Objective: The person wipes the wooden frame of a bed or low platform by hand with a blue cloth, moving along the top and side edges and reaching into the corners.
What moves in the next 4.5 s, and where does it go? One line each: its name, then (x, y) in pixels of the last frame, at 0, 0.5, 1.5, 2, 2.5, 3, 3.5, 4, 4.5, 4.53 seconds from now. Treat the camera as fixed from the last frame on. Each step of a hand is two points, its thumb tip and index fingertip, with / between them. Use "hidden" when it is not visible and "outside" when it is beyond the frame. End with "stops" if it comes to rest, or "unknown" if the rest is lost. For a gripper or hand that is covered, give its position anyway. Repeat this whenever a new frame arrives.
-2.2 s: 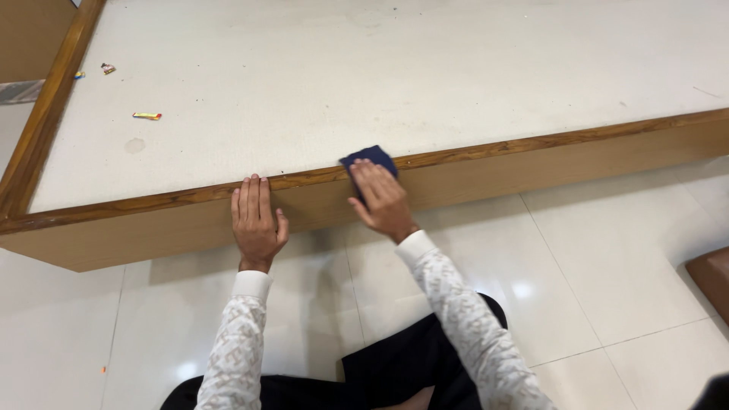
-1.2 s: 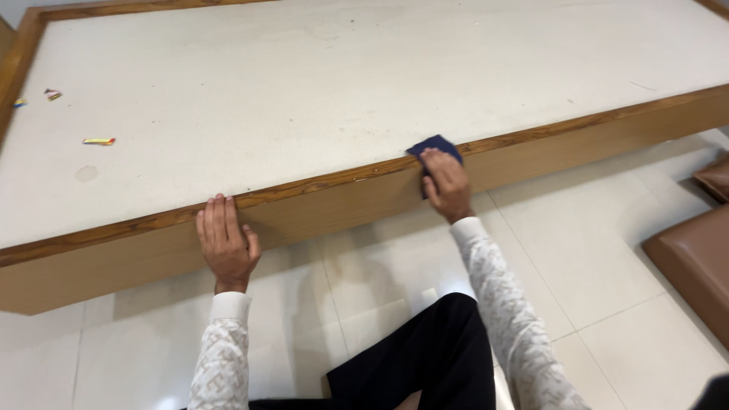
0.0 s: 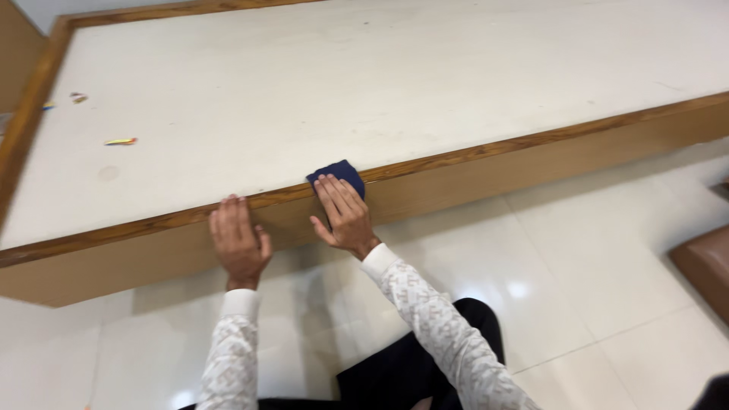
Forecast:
dark blue cloth: (338, 179) (353, 182) (281, 195) (275, 203) (151, 228) outside outside outside (77, 248) (49, 253)
left hand: (256, 225)/(240, 198) (258, 232)/(241, 201) (258, 233)/(240, 202) (304, 221)/(287, 189) (204, 250)/(175, 221) (57, 268)/(12, 242) outside (24, 271)/outside (110, 265)/(83, 232) (91, 267)/(62, 235)
right hand: (315, 215)/(320, 183) (324, 210)/(337, 175) (259, 227)/(262, 192) (378, 183)/(386, 164) (379, 180)/(389, 167) (393, 177)/(401, 170) (394, 174)/(402, 170) (392, 177)/(400, 170) (382, 175)/(391, 166) (382, 175)/(391, 166)

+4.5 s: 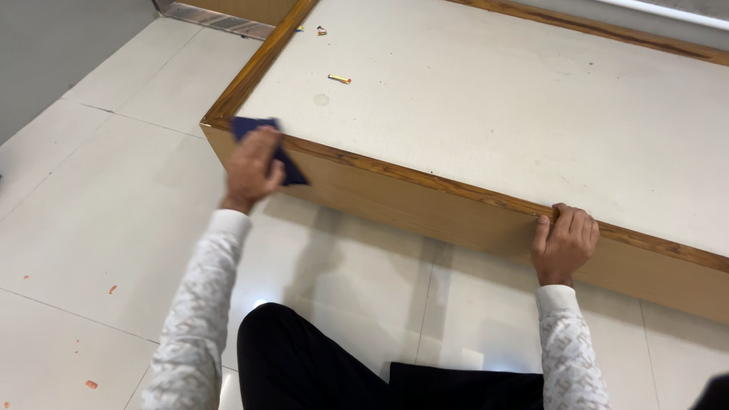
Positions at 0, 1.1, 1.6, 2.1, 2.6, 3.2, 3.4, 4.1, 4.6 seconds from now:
dark blue cloth: (263, 140) (299, 154) (443, 190) (381, 173) (474, 197) (360, 163) (402, 179) (342, 162) (345, 165)
left hand: (279, 164)/(276, 131) (318, 185)/(313, 147) (454, 218)/(464, 187) (403, 194)/(402, 168) (479, 224)/(493, 195) (383, 187)/(376, 154) (410, 196)/(411, 169) (348, 181)/(348, 167) (350, 181)/(360, 157)
right hand: (544, 215)/(556, 211) (538, 217)/(552, 213) (539, 216)/(554, 210) (538, 216)/(552, 210) (545, 217)/(554, 209) (547, 217)/(555, 214) (549, 220)/(555, 215) (548, 219)/(549, 212) (549, 232)/(553, 224)

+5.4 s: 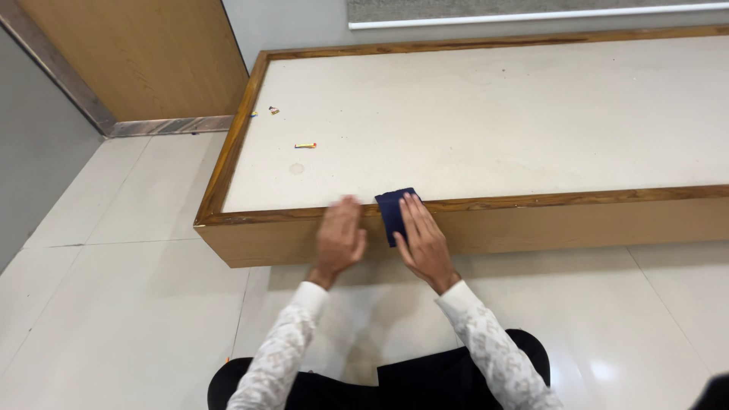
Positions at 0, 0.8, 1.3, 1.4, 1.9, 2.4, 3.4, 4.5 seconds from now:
dark blue cloth: (398, 208) (456, 200) (540, 201) (533, 204) (496, 204) (433, 210) (550, 200) (400, 207)
left hand: (362, 226)/(356, 199) (333, 230)/(328, 204) (338, 228)/(331, 204) (338, 228)/(329, 204) (345, 228)/(334, 204) stops
right hand: (397, 231)/(402, 200) (429, 219)/(452, 192) (529, 213)/(543, 190) (515, 214)/(536, 192) (492, 216)/(499, 194) (424, 229)/(439, 200) (547, 214)/(558, 190) (389, 239)/(400, 206)

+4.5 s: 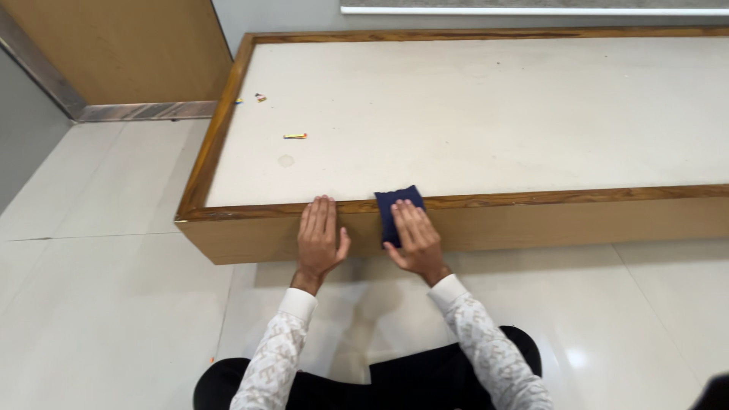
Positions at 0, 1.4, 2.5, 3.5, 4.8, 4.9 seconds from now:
dark blue cloth: (398, 206) (273, 211) (241, 237) (234, 217) (207, 220) (199, 221)
left hand: (340, 228)/(330, 199) (285, 219)/(274, 209) (230, 224)/(233, 219) (247, 230)/(236, 213) (231, 225)/(205, 204) (222, 221)/(201, 202)
right hand: (387, 239)/(398, 205) (468, 197)/(472, 195) (473, 198)/(475, 199) (474, 198)/(474, 197) (305, 230)/(304, 203) (305, 229)/(305, 202)

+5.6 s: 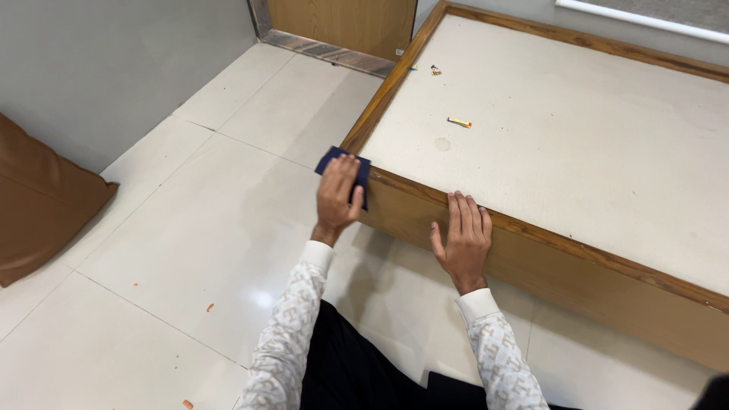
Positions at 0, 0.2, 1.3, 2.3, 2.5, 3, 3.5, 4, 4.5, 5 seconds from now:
dark blue cloth: (345, 169) (371, 183) (364, 200) (425, 221) (432, 226) (408, 222) (378, 221) (381, 216) (385, 228) (359, 226)
left hand: (358, 185)/(357, 160) (377, 205)/(381, 178) (386, 213)/(354, 192) (439, 247)/(432, 216) (431, 254)/(434, 226) (343, 227)/(352, 216) (326, 228)/(333, 228) (332, 233)/(339, 231) stops
right hand: (437, 222)/(453, 194) (435, 222)/(452, 194) (434, 224)/(453, 196) (478, 273)/(486, 250) (441, 272)/(435, 246) (410, 247)/(407, 217) (394, 251)/(373, 220) (394, 245)/(374, 215) (394, 255)/(377, 226) (374, 253)/(355, 221)

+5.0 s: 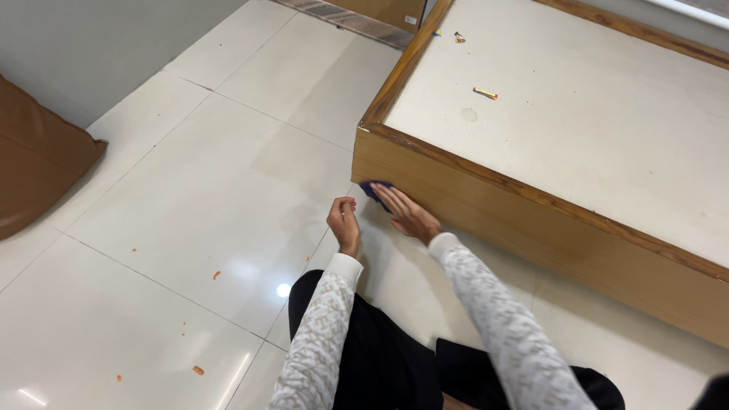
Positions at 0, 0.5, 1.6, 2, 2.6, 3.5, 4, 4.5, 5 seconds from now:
dark blue cloth: (377, 192) (354, 166) (409, 195) (380, 192) (375, 203) (392, 216) (383, 207) (389, 206) (383, 205)
left hand: (346, 200)/(354, 200) (347, 204)/(348, 196) (378, 208)/(378, 202) (360, 190)/(382, 186) (370, 201)/(373, 195) (383, 223)/(389, 211) (369, 204)/(374, 202) (380, 207)/(383, 198) (371, 202)/(380, 196)
right hand: (390, 220)/(375, 187) (362, 197)/(355, 158) (419, 219)/(409, 192) (399, 223)/(390, 200) (399, 211)/(384, 209) (398, 215)/(391, 212) (403, 210)/(394, 203) (420, 222)/(416, 212) (486, 246)/(482, 241)

